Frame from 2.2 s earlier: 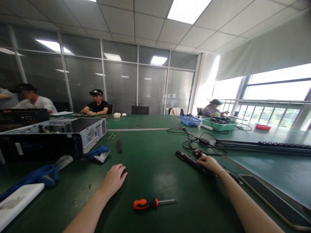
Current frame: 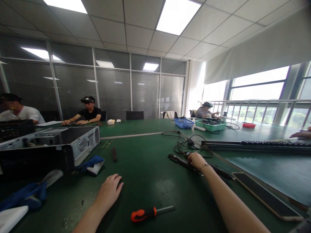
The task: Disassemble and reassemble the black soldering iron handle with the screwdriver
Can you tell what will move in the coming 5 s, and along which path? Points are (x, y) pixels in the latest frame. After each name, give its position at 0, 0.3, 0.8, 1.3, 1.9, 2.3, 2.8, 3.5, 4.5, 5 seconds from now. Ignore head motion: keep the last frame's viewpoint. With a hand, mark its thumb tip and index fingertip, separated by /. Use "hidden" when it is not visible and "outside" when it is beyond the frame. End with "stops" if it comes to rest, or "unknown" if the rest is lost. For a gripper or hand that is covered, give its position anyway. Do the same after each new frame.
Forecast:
black handle cover shell: (183, 163) (183, 163) (183, 163) (183, 163) (184, 163) (166, 162) (149, 173) (150, 177) (151, 177) (148, 180)
left hand: (122, 183)/(122, 178) (121, 183)/(122, 178) (122, 183)/(122, 178) (121, 183)/(122, 178) (140, 191)/(145, 183) (157, 198)/(162, 194) (148, 196)/(153, 197) (144, 192)/(148, 197) (149, 200)/(150, 202) (138, 188)/(139, 178)
right hand: (193, 162)/(189, 163) (196, 165)/(193, 164) (171, 184)/(167, 181) (156, 182)/(154, 182) (181, 165)/(181, 161) (169, 166)/(167, 162) (155, 177)/(150, 170) (183, 230)/(168, 213) (161, 172)/(162, 170) (190, 158)/(195, 154)

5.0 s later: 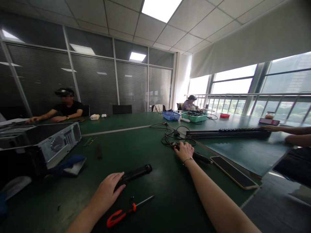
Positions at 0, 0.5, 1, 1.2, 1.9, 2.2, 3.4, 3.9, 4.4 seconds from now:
black handle cover shell: (132, 176) (131, 177) (128, 169) (128, 163) (129, 166) (132, 168) (137, 167) (134, 173) (134, 174)
black corded soldering iron body: (193, 155) (191, 153) (156, 161) (147, 166) (143, 173) (141, 173) (145, 171) (138, 176) (137, 177)
left hand: (124, 185)/(125, 174) (123, 187)/(125, 176) (119, 178)/(121, 168) (117, 177)/(117, 166) (118, 178)/(120, 167) (121, 180)/(123, 168) (122, 179)/(124, 165) (122, 188)/(121, 169) (124, 188)/(123, 170)
right hand: (175, 149)/(180, 144) (181, 151)/(187, 150) (153, 164)/(151, 158) (148, 170)/(144, 161) (147, 178)/(144, 168) (149, 171)/(147, 153) (148, 173)/(145, 163) (148, 175)/(147, 167) (148, 175)/(146, 168)

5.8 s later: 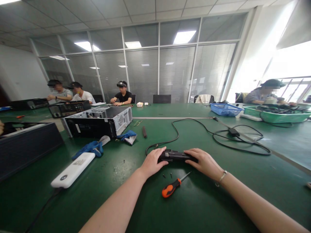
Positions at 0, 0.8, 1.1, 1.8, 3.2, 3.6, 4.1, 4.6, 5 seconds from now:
black handle cover shell: (176, 155) (177, 153) (176, 154) (175, 155) (176, 155) (176, 156) (176, 156) (172, 156) (168, 156)
right hand: (188, 161)/(184, 153) (192, 160)/(187, 153) (190, 160)/(184, 152) (187, 159)/(179, 151) (187, 162)/(181, 152) (185, 161)/(180, 153) (173, 173)/(171, 178) (173, 150)/(168, 149) (169, 152)/(165, 151)

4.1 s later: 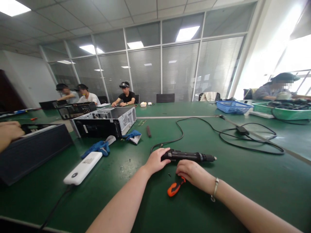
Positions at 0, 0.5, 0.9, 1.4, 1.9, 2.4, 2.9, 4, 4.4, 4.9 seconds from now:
orange and black screwdriver: (180, 183) (180, 183) (180, 183) (180, 183) (174, 172) (185, 163) (183, 178) (184, 161) (183, 163) (195, 152)
black handle cover shell: (181, 155) (177, 155) (173, 155) (174, 155) (180, 155) (177, 154) (180, 156) (176, 157) (176, 157) (180, 157)
left hand: (170, 162)/(171, 149) (169, 162)/(171, 149) (169, 162)/(171, 150) (169, 162)/(171, 149) (164, 154)/(166, 147) (161, 150)/(164, 147) (163, 153)/(166, 150) (173, 164)/(173, 151) stops
right hand: (179, 172)/(177, 176) (178, 149)/(173, 148) (174, 151)/(170, 150) (176, 155)/(170, 152) (170, 177)/(166, 172) (176, 168)/(180, 169) (180, 184)/(181, 183) (180, 158)/(176, 155) (180, 160)/(174, 157) (199, 138)/(191, 141)

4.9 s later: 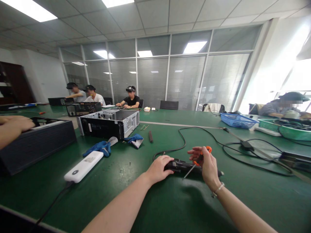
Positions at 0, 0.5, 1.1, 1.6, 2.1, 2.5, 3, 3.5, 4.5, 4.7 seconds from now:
orange and black screwdriver: (199, 161) (198, 152) (191, 154) (187, 154) (188, 157) (185, 154) (186, 155) (187, 157) (183, 160) (182, 159)
right hand: (204, 148)/(194, 150) (194, 150)/(208, 139) (190, 156)/(196, 145) (190, 156)/(190, 142) (187, 158)/(189, 143) (188, 159)/(188, 145) (187, 161)/(188, 145) (190, 164)/(192, 149) (185, 164)/(181, 152) (185, 165)/(181, 150)

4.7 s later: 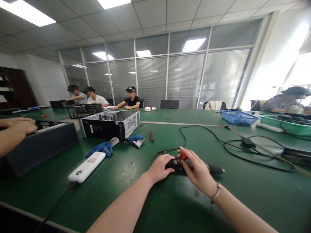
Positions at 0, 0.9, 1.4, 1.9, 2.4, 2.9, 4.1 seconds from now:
orange and black screwdriver: (182, 157) (182, 156) (184, 156) (187, 154) (183, 159) (184, 159) (177, 186)
right hand: (185, 163)/(181, 149) (184, 163)/(180, 148) (186, 163)/(184, 148) (189, 159)/(191, 146) (186, 165)/(181, 152) (187, 165)/(182, 152) (175, 192)/(171, 183)

